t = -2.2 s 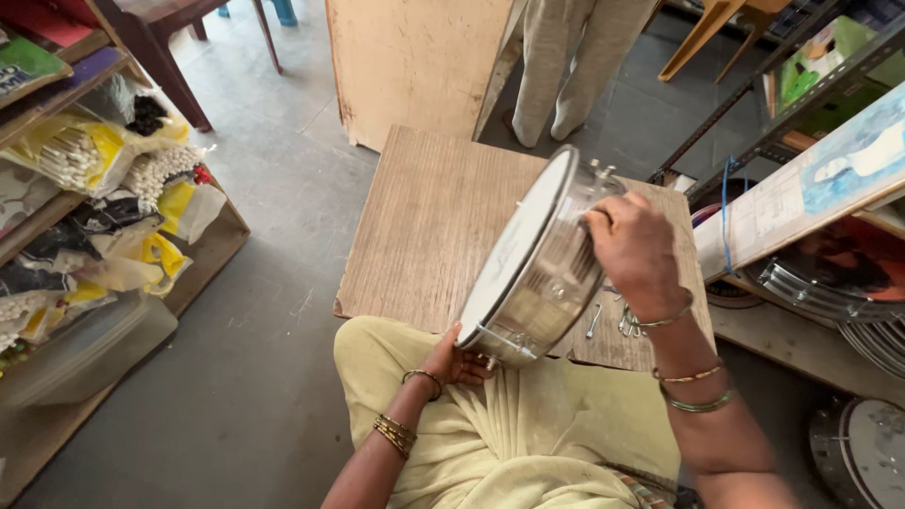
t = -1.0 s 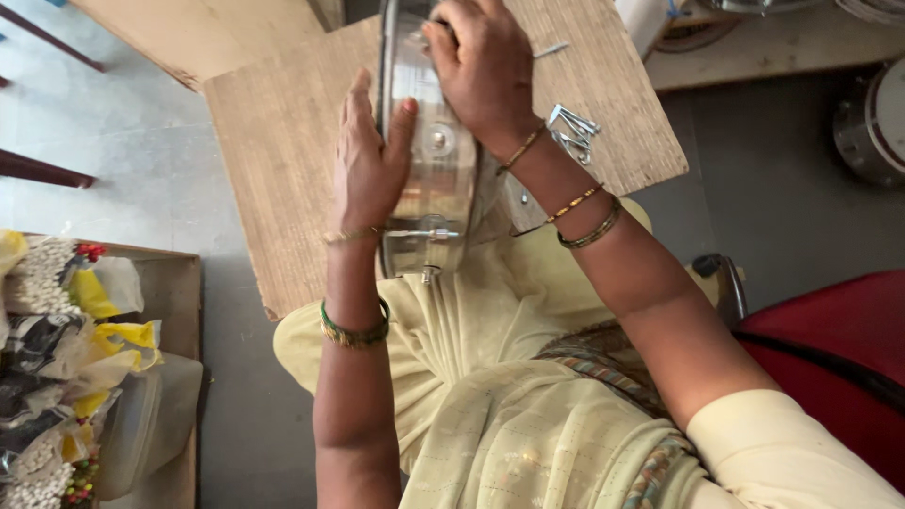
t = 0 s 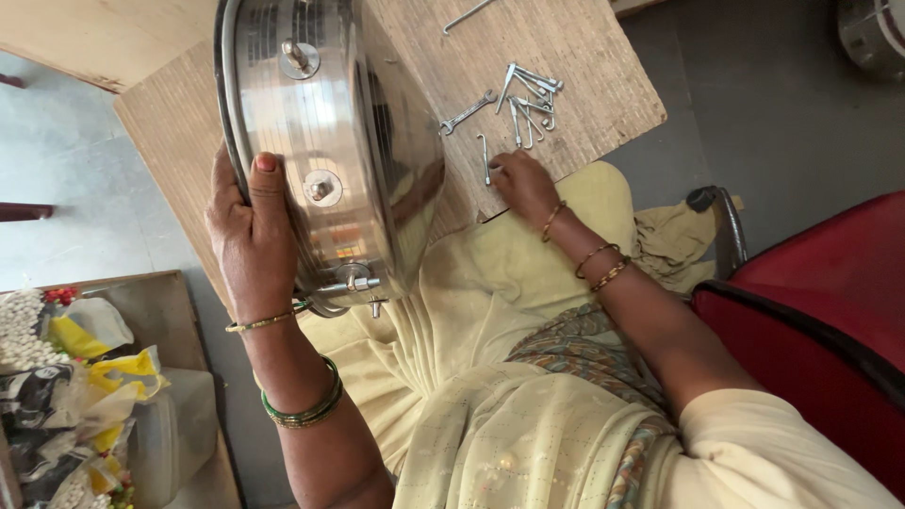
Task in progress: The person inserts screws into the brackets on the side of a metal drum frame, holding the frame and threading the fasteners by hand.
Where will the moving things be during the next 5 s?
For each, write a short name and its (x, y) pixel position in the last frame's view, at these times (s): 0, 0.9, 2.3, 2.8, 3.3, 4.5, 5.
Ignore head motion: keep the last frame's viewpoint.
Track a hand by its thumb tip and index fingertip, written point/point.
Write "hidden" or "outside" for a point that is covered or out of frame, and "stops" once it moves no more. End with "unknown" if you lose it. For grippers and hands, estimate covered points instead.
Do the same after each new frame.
steel drum with white head: (328, 153) (320, 163) (323, 167) (315, 173) (299, 189) stops
silver hook bolt: (485, 158) (497, 138) (261, 176) (317, 163) (306, 168) stops
left hand: (266, 154)/(264, 145) (250, 139)/(227, 112) (269, 139)/(235, 105) (248, 150)/(227, 120) (229, 166)/(211, 143) (270, 172)/(224, 158) (247, 183)/(223, 159)
right hand: (497, 178)/(494, 169) (490, 145)/(497, 137) (232, 164)/(182, 162) (333, 169)/(324, 149) (319, 182)/(314, 158) (306, 183)/(311, 171) (301, 181)/(320, 170)

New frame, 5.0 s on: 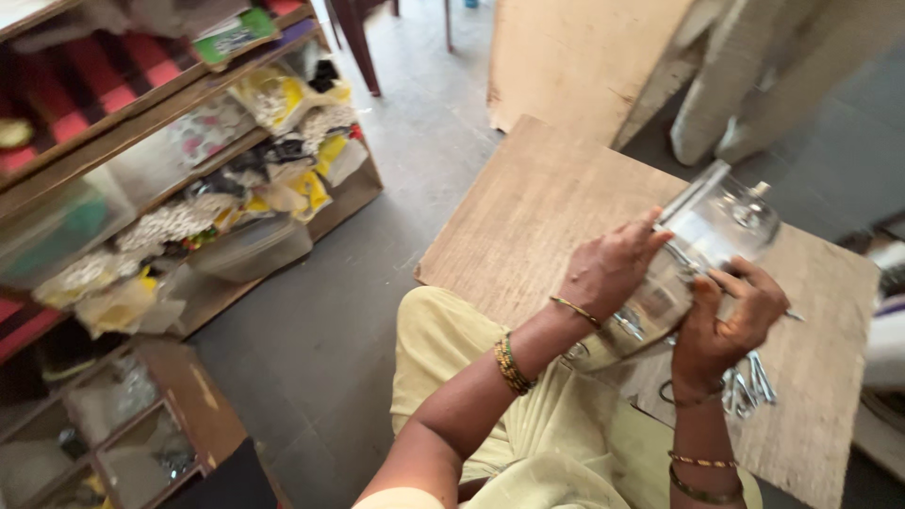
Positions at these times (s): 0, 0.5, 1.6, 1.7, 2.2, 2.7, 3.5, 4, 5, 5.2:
steel drum with white head: (679, 271) (702, 273) (708, 276) (707, 276) (707, 274) (706, 277) (705, 275) (702, 273) (706, 274) (710, 272)
left hand: (668, 239)/(657, 213) (684, 255)/(674, 209) (691, 259)/(681, 216) (688, 259)/(678, 216) (688, 256)/(677, 213) (688, 258)/(679, 215) (689, 257)/(678, 214) (690, 255)/(679, 212) (687, 263)/(681, 230) (689, 261)/(683, 227)
right hand: (702, 274)/(709, 280) (709, 280)/(729, 281) (746, 323)/(729, 291) (752, 315)/(731, 282) (744, 309)/(747, 279) (733, 307)/(742, 288) (715, 283)/(729, 284) (719, 280)/(727, 280) (714, 285)/(727, 286) (711, 287)/(731, 286)

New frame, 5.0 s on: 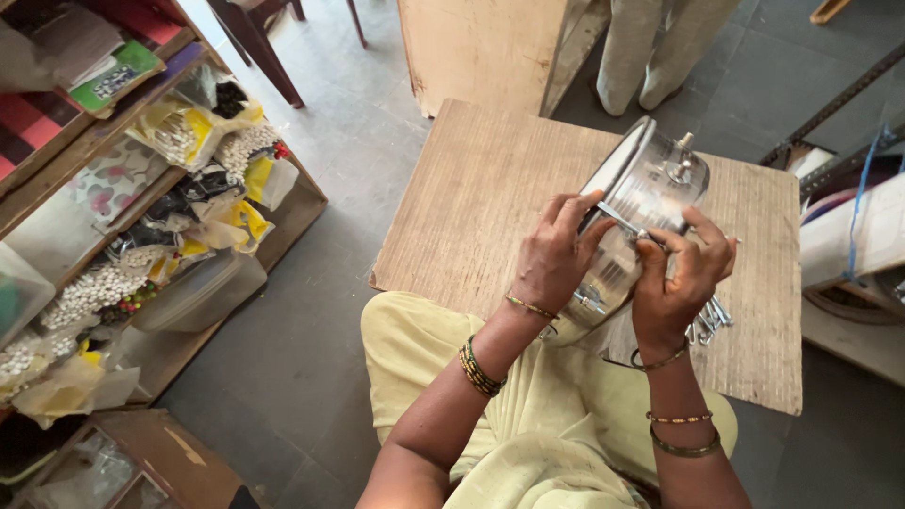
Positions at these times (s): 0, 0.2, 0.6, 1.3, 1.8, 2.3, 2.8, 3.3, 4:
steel drum with white head: (626, 230) (630, 228) (637, 230) (631, 228) (618, 225) (601, 219) (597, 221) stops
silver hook bolt: (626, 223) (626, 222) (628, 225) (621, 219) (612, 215) (605, 209) (613, 205) (616, 203) (599, 198)
left hand: (608, 223)/(596, 193) (609, 221)/(597, 190) (612, 222)/(599, 193) (604, 217)/(596, 188) (595, 212)/(582, 185) (588, 208)/(575, 181) (598, 209)/(588, 178) (599, 207)/(588, 180) (580, 197)/(562, 174)
right hand: (639, 239)/(651, 237) (636, 242)/(653, 236) (639, 242)/(659, 237) (643, 233)/(647, 231) (624, 232)/(639, 223) (621, 224)/(636, 215) (632, 218)/(640, 221) (634, 220)/(639, 215) (614, 216)/(627, 209)

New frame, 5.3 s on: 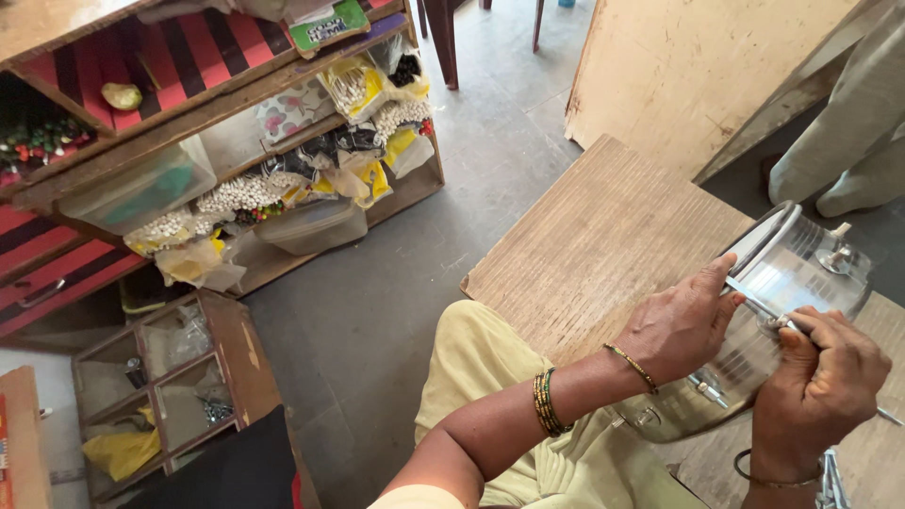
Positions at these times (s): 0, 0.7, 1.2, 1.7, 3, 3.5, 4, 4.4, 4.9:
steel drum with white head: (749, 322) (763, 328) (771, 337) (786, 345) (772, 337) (769, 334) (775, 342) (770, 353) (726, 371)
silver hook bolt: (759, 305) (795, 307) (798, 312) (820, 319) (811, 320) (802, 318) (817, 321) (813, 327) (763, 369)
left hand: (739, 303)/(726, 255) (775, 299)/(759, 257) (779, 304)/(762, 263) (807, 312)/(790, 271) (794, 310)/(780, 263) (786, 309)/(774, 264) (800, 308)/(787, 262) (792, 313)/(784, 272) (798, 313)/(772, 268)
right hand: (788, 342)/(787, 338) (819, 336)/(826, 340) (818, 341)/(831, 344) (849, 349)/(851, 353) (829, 352)/(838, 357) (823, 348)/(830, 350) (839, 352)/(842, 353) (837, 351)/(836, 354) (762, 379)/(779, 371)

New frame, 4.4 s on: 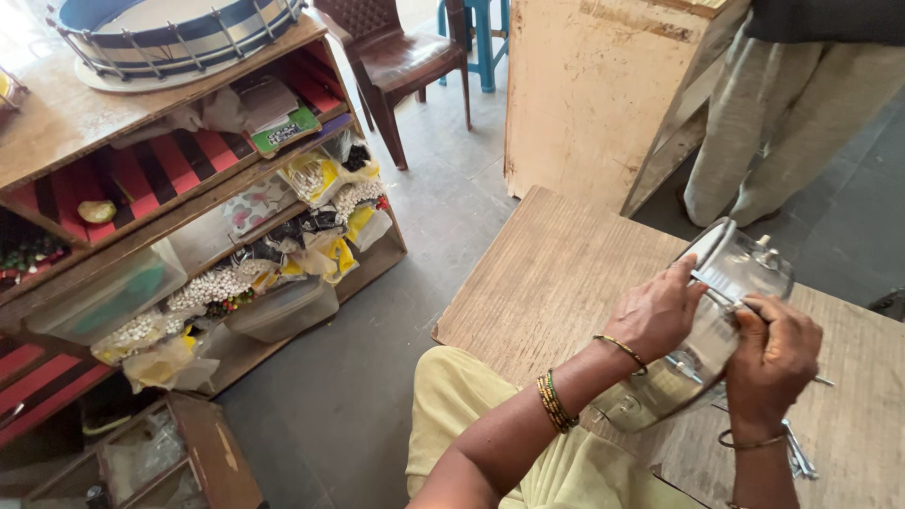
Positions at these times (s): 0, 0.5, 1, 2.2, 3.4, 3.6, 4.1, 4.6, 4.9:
steel drum with white head: (696, 325) (669, 349) (678, 341) (690, 369) (664, 346) (665, 359) (657, 359) stops
silver hook bolt: (723, 298) (692, 338) (685, 330) (658, 395) (601, 386) (606, 394) (614, 392) stops
silver hook bolt: hidden hidden hidden hidden hidden hidden (792, 486) (775, 464) (812, 448)
left hand: (700, 288)/(689, 259) (705, 288)/(681, 258) (704, 262)/(676, 270) (685, 314)/(676, 299) (630, 301)/(610, 298) (636, 307)/(618, 293) (639, 309)/(626, 293) stops
right hand: (744, 313)/(745, 316) (693, 347)/(703, 336) (693, 341)/(702, 332) (840, 499)/(841, 482) (772, 466)/(780, 473) (764, 472)/(772, 488) (807, 477)/(800, 468) (788, 454)/(798, 441) (819, 438)/(826, 424)

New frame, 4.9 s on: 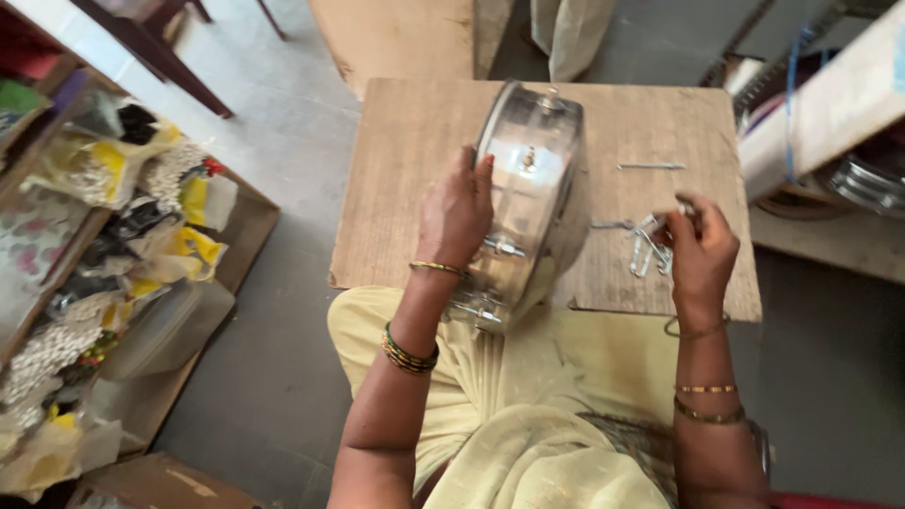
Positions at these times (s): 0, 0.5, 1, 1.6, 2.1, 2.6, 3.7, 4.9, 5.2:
steel drum with white head: (520, 205) (532, 215) (528, 215) (527, 219) (527, 219) (528, 216) (534, 218) stops
silver hook bolt: (501, 247) (510, 263) (508, 267) (506, 264) (506, 269) (506, 268) stops
silver hook bolt: (670, 223) (586, 176) (545, 165) (561, 176) (532, 180) (533, 177) (526, 170) (540, 180) (539, 175)
left hand: (487, 160)/(476, 154) (498, 177)/(487, 164) (496, 180)/(482, 163) (495, 178)/(484, 166) (498, 179)/(486, 165) (496, 182)/(483, 139) (506, 183)/(483, 128) (516, 188)/(500, 158) (514, 187)/(499, 150)
right hand: (673, 213)/(676, 198) (598, 161)/(606, 141) (546, 144)/(548, 123) (582, 180)/(595, 166) (552, 190)/(571, 181) (549, 189)/(562, 173) (545, 189)/(564, 178) (564, 199)/(575, 179) (563, 194)/(573, 175)

